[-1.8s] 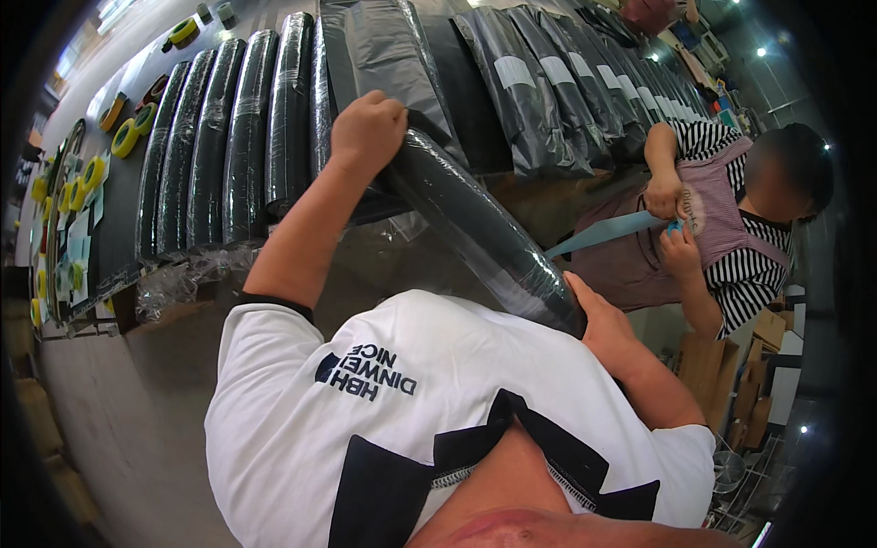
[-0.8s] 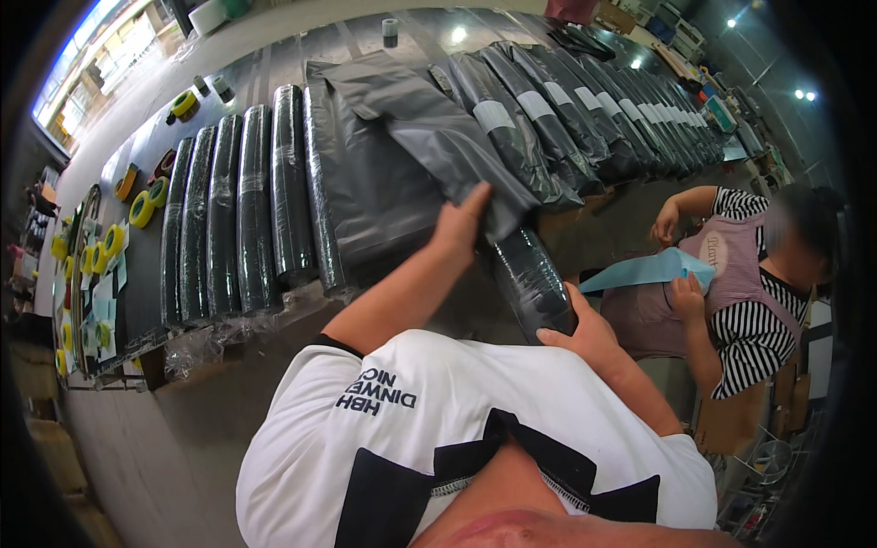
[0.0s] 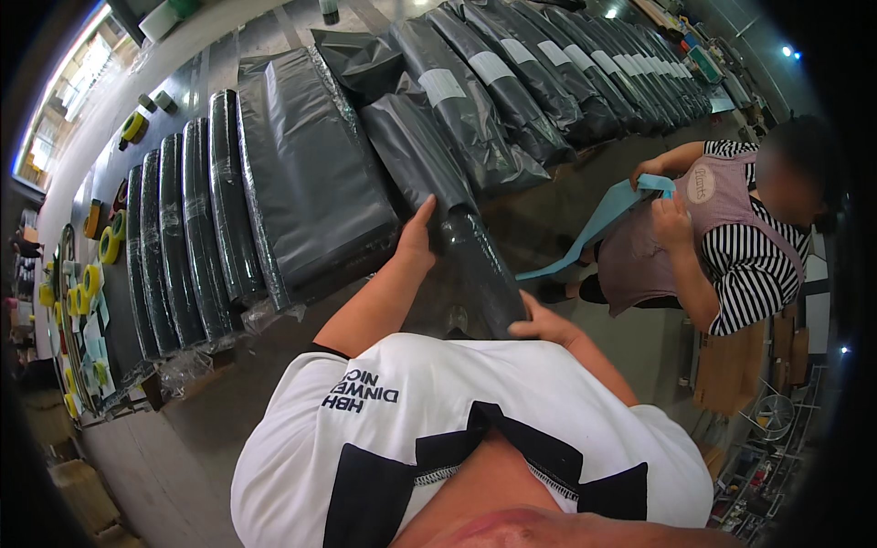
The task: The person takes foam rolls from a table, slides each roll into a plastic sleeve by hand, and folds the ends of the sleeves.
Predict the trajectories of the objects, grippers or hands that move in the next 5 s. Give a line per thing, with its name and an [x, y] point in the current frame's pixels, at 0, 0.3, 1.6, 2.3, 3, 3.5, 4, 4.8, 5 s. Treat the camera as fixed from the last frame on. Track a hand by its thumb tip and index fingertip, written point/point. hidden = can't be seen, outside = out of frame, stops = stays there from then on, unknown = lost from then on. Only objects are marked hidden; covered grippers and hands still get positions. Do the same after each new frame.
black film-wrapped foam roll: [477, 267] [489, 269] [471, 244] hidden hidden hidden hidden hidden hidden
gray plastic sleeve: [404, 134] [409, 143] [414, 149] [404, 143] [409, 159] [412, 172] [425, 189] [430, 182] [427, 173]
left hand: [431, 195]/[445, 207] [452, 216]/[451, 222] [449, 241]/[442, 248] [436, 276]/[429, 292] [398, 248]/[407, 260] [411, 270]/[413, 271] [442, 312]/[444, 299] [411, 281]/[424, 260] [412, 264]/[422, 242]
right hand: [510, 329]/[504, 287] [500, 340]/[527, 278] [458, 260]/[459, 255] [418, 236]/[420, 238] [486, 231]/[491, 232] [499, 229]/[498, 229] [444, 299]/[436, 291] [560, 351]/[561, 349] [562, 310]/[554, 289]

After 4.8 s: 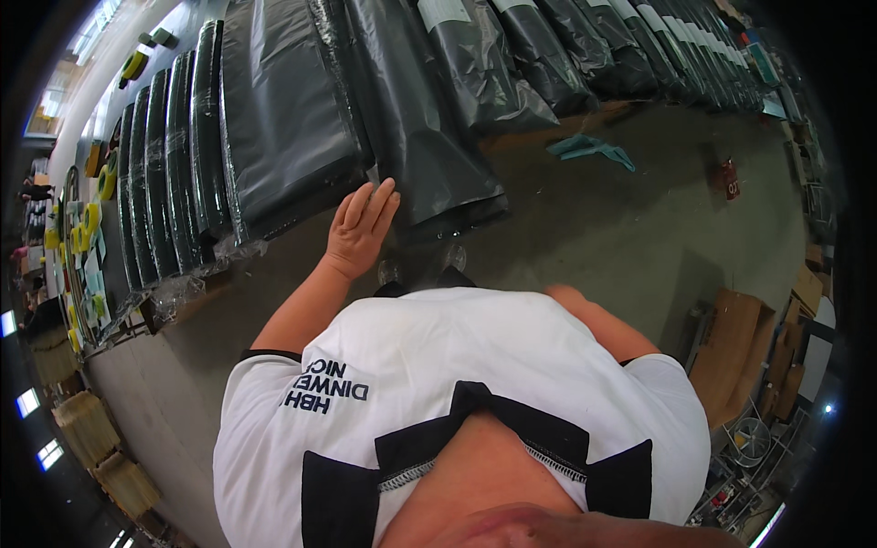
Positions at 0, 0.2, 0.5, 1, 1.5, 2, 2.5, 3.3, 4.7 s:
gray plastic sleeve: [411, 110] [410, 100] [406, 86] [389, 47] [385, 46] [373, 38] [381, 42] stops
stack of gray plastic sleeves: [288, 116] [288, 116] [288, 116] [288, 116] [288, 116] [288, 116] [288, 116] [256, 81] [484, 17]
left hand: [382, 217]/[397, 195] [386, 198]/[400, 175] [393, 204]/[413, 179] [365, 152]/[371, 156] [366, 120]/[366, 139] [378, 131]/[373, 143] [397, 208]/[382, 180] [238, 196]/[230, 163] [352, 120]/[315, 104]
right hand: [549, 316]/[551, 314] [559, 273]/[554, 248] [481, 173]/[447, 166] [459, 117]/[458, 132] [450, 104]/[455, 108] [415, 96]/[420, 84] [376, 111]/[409, 46] [304, 33]/[321, 43] [481, 39]/[478, 4]

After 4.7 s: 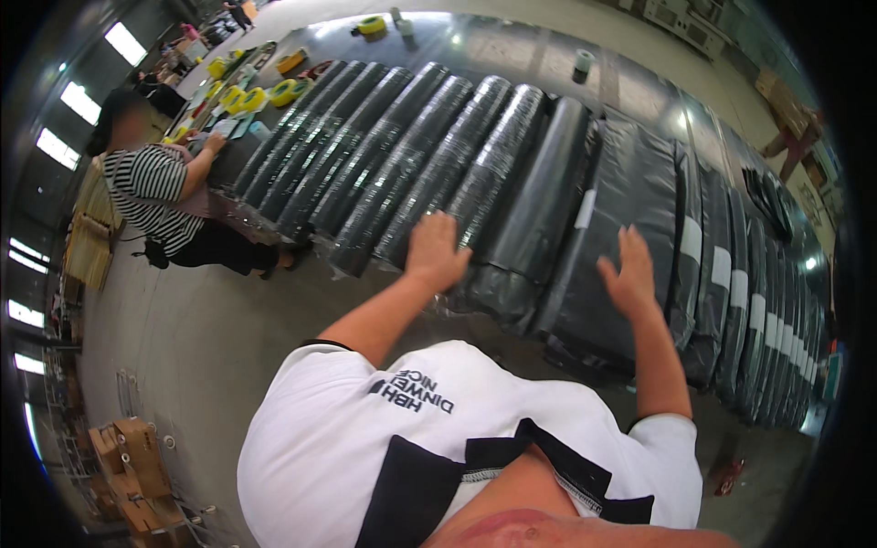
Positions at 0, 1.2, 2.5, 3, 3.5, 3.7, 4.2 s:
black film-wrapped foam roll: [491, 171] [466, 214] [490, 199] [598, 331] [636, 444] [627, 428] [617, 414]
gray plastic sleeve: hidden hidden hidden hidden [632, 266] [627, 260] [628, 246]
left hand: [471, 249]/[458, 215] [411, 240]/[429, 234] [466, 330]/[483, 274] [585, 309]/[607, 301] [576, 334]/[602, 314] [574, 327]/[595, 314] [580, 323]/[596, 317]
right hand: [605, 261]/[626, 230] [472, 261]/[470, 235] [537, 206]/[493, 199] [623, 447]/[575, 398] [590, 538]/[594, 491] [578, 538]/[587, 490] [568, 527]/[587, 483]

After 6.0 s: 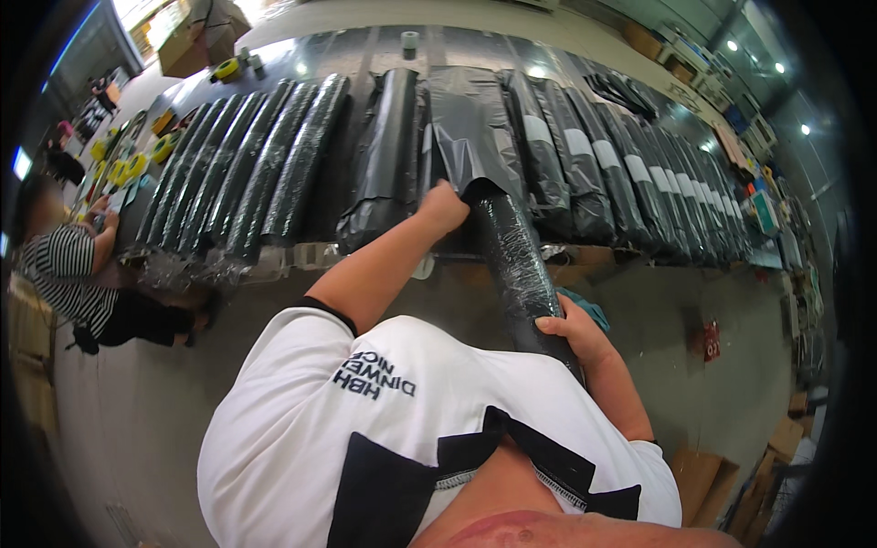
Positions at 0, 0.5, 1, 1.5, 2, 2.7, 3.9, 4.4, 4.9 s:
black film-wrapped foam roll: [518, 267] [380, 231] [337, 251] [332, 249] [346, 238] [330, 220] [338, 233] [356, 241] [349, 245]
gray plastic sleeve: [469, 134] [349, 109] [334, 133] [328, 148] [349, 134] [337, 109] [348, 130] [349, 131] [343, 137]
black film-wrapped foam roll: [307, 153] [307, 153] [307, 153] [307, 153] [328, 147] [314, 144] [286, 140] [281, 154] [281, 154]
left hand: [459, 204]/[450, 190] [335, 169]/[335, 168] [316, 210]/[327, 208] [298, 206]/[309, 197] [340, 147]/[342, 145] [328, 149]/[332, 136] [310, 189]/[307, 169] [315, 183]/[315, 166] [330, 201]/[333, 191]
right hand: [538, 322]/[529, 297] [352, 184]/[409, 156] [316, 204]/[377, 184] [318, 205]/[350, 196] [336, 201]/[382, 188] [325, 171]/[363, 163] [367, 198]/[376, 170] [378, 201]/[389, 176] [378, 213]/[379, 185]

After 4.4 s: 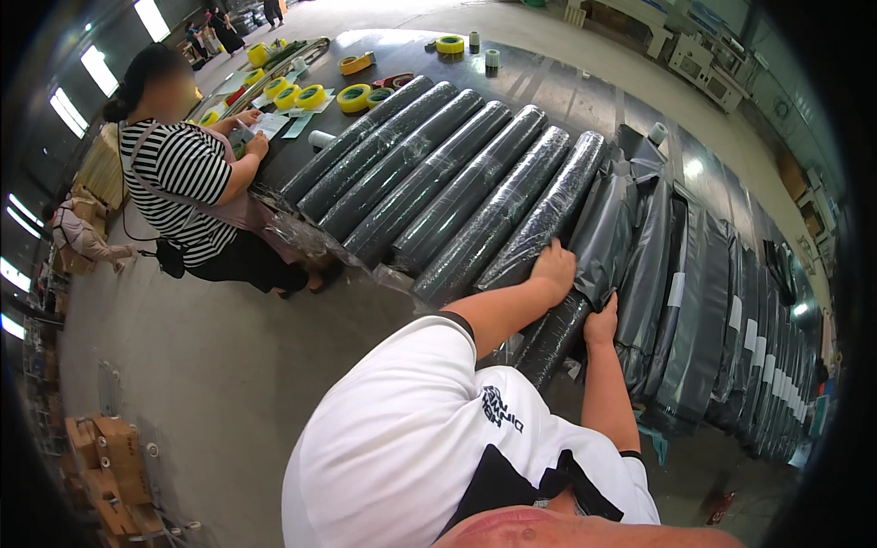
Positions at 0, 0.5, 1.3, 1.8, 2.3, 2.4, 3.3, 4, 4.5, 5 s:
black film-wrapped foam roll: [555, 336] [558, 348] [529, 394] [527, 391] hidden hidden hidden hidden hidden hidden
gray plastic sleeve: [607, 226] [601, 231] [587, 281] [584, 290] [589, 286] [588, 283] [600, 280] [586, 272] [580, 282] [583, 286]
left hand: [554, 265]/[559, 243] [568, 300]/[568, 284] [501, 374]/[507, 356] [498, 379]/[498, 369] [505, 374]/[503, 366] [504, 373]/[500, 366] [516, 403]/[505, 394] [521, 371]/[513, 360] [542, 351]/[527, 345] [535, 327]/[533, 341]
right hand: [597, 311]/[615, 289] [598, 330]/[609, 300] [566, 399]/[582, 368] [552, 406]/[559, 386] [542, 411]/[577, 379] [540, 402]/[575, 370] [582, 365]/[594, 344] [570, 383]/[567, 375] [572, 382]/[589, 375] [579, 384]/[563, 387]

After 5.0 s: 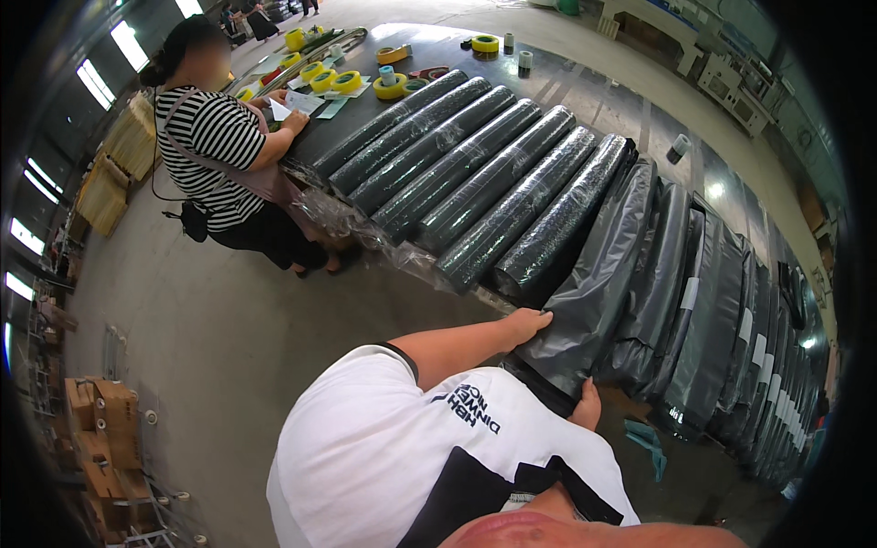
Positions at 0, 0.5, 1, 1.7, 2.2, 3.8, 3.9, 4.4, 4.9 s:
gray plastic sleeve: [600, 281] [602, 282] [578, 291] [575, 307] [572, 319] [605, 260] [605, 259] [603, 250] [615, 241]
left hand: [551, 317]/[548, 332] [546, 314]/[544, 323] [509, 338]/[508, 336] [484, 382]/[482, 379] [486, 390]/[488, 384] [532, 290]/[526, 299] [532, 285]/[526, 295] [534, 300]/[528, 296] [554, 268]/[563, 272]
right hand: [590, 379]/[573, 380] [595, 374]/[583, 372] [589, 386]/[593, 382] [496, 375]/[498, 368] [500, 416]/[503, 415] [606, 327]/[598, 334] [608, 322]/[600, 330] [591, 330]/[605, 317] [552, 292]/[587, 280]

